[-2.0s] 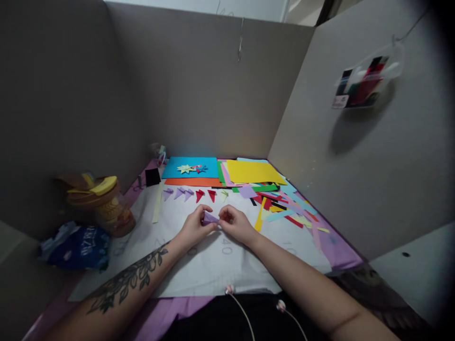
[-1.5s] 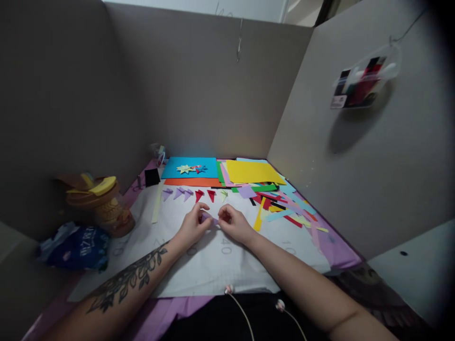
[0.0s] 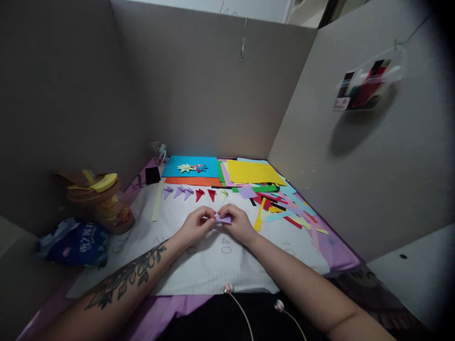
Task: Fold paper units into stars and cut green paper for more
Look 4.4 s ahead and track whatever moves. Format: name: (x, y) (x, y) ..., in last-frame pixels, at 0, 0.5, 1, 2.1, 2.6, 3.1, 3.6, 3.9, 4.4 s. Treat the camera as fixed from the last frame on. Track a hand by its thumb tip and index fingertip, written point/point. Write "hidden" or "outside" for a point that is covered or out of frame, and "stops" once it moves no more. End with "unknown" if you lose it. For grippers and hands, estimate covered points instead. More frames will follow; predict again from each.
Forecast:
left hand: (215, 219)/(215, 221) (217, 221)/(212, 221) (211, 219)/(213, 219) (212, 216)/(215, 215) (212, 215)/(214, 217) (213, 218)/(212, 218) (213, 218)/(212, 217) (213, 219)/(212, 219) (209, 210)/(204, 208)
right hand: (218, 221)/(222, 220) (224, 219)/(221, 213) (219, 219)/(219, 210) (221, 220)/(221, 205) (221, 219)/(221, 205) (221, 215)/(224, 203) (219, 218)/(221, 205) (220, 217)/(222, 208) (228, 205)/(235, 197)

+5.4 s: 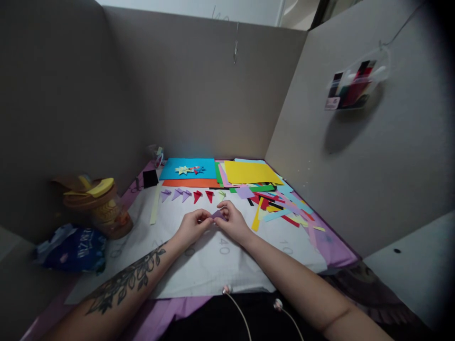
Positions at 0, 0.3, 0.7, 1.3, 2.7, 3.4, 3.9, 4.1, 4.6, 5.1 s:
small purple folded paper: (218, 214) (213, 211) (212, 214) (210, 220) (214, 220) (216, 224) (214, 219) (213, 218) (210, 214) (210, 213)
left hand: (213, 219)/(212, 221) (209, 215)/(207, 216) (209, 216)/(207, 215) (204, 218)/(206, 217) (211, 219)/(214, 220) (212, 220)/(215, 224) (210, 216)/(210, 220) (210, 216)/(211, 219) (204, 210)/(204, 215) (208, 213)/(207, 207)
right hand: (216, 219)/(218, 208) (215, 215)/(219, 213) (216, 216)/(218, 213) (222, 221)/(219, 221) (217, 218)/(217, 222) (216, 217)/(218, 220) (216, 215)/(218, 219) (216, 216)/(217, 220) (219, 215)/(217, 220) (217, 220)/(214, 208)

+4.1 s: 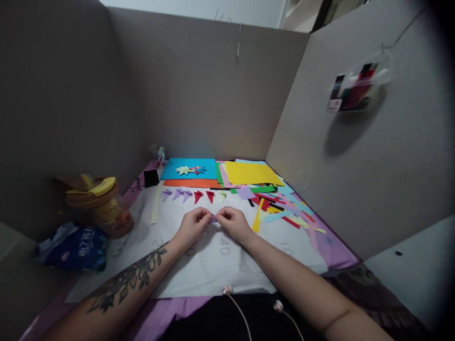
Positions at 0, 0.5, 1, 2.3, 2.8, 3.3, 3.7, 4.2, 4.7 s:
left hand: (211, 216)/(211, 219) (205, 210)/(205, 214) (209, 213)/(208, 207) (210, 212)/(205, 215) (207, 216)/(208, 216) (212, 216)/(208, 214) (210, 219)/(213, 219) (214, 219)/(212, 229) (208, 220)/(216, 221)
right hand: (217, 216)/(218, 220) (220, 215)/(218, 220) (218, 220)/(215, 209) (218, 214)/(218, 212) stops

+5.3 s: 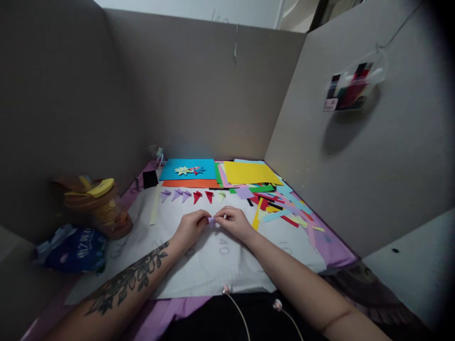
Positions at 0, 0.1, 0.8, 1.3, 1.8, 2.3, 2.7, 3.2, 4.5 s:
small purple folded paper: (212, 220) (211, 220) (215, 221) (215, 220) (213, 216) (216, 211) stops
left hand: (205, 220)/(211, 220) (206, 220)/(212, 221) (213, 219)/(215, 223) (215, 220)/(215, 220) (215, 219)/(212, 217) (212, 220)/(215, 214) (213, 218)/(214, 218) (214, 219)/(215, 218) (213, 222)/(216, 221)

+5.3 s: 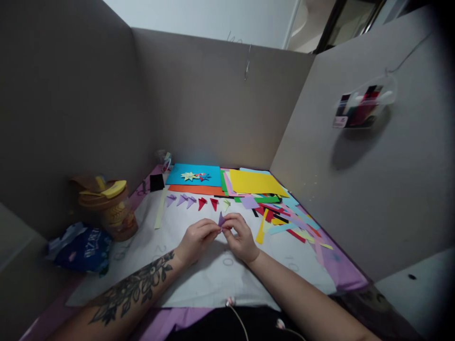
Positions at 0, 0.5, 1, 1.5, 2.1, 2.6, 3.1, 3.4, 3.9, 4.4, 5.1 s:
left hand: (217, 232)/(221, 231) (218, 232)/(221, 232) (218, 230)/(220, 231) (218, 229)/(222, 228) (219, 230)/(222, 230) (219, 230)/(222, 231) (219, 228)/(222, 229) (216, 224)/(219, 227) (219, 228)/(219, 225) (216, 225)/(214, 224) (214, 223)/(217, 221)
right hand: (226, 229)/(223, 229) (225, 228)/(223, 229) (225, 229)/(222, 228) (225, 228)/(223, 228) (225, 229)/(223, 230) (227, 227)/(223, 228) (226, 227)/(222, 227) (223, 228)/(221, 230) (224, 224)/(222, 225) (224, 226)/(222, 226) (227, 221)/(228, 218)

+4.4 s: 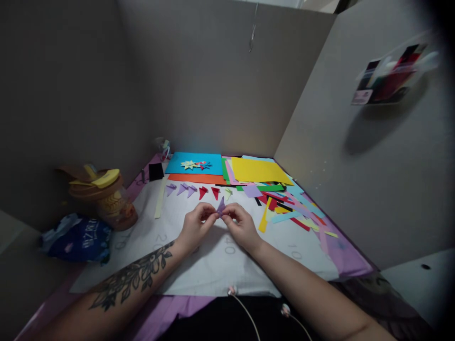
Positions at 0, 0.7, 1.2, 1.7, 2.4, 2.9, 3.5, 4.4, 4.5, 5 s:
small purple folded paper: (221, 207) (221, 213) (220, 213) (221, 215) (221, 219) (220, 215) (222, 214) (220, 217) stops
left hand: (216, 215)/(214, 214) (214, 213)/(218, 211) (218, 214)/(217, 210) (215, 214)/(220, 212) (219, 218)/(223, 217) (220, 215)/(217, 214) (217, 218)/(223, 217) (216, 215)/(219, 221) stops
right hand: (225, 216)/(223, 216) (228, 211)/(229, 207) (225, 214)/(225, 214) (226, 215)/(225, 213) (227, 217)/(226, 220) (226, 216)/(225, 214) (229, 212)/(227, 213) (225, 215)/(226, 216) (223, 215)/(224, 216) (226, 215)/(224, 219)

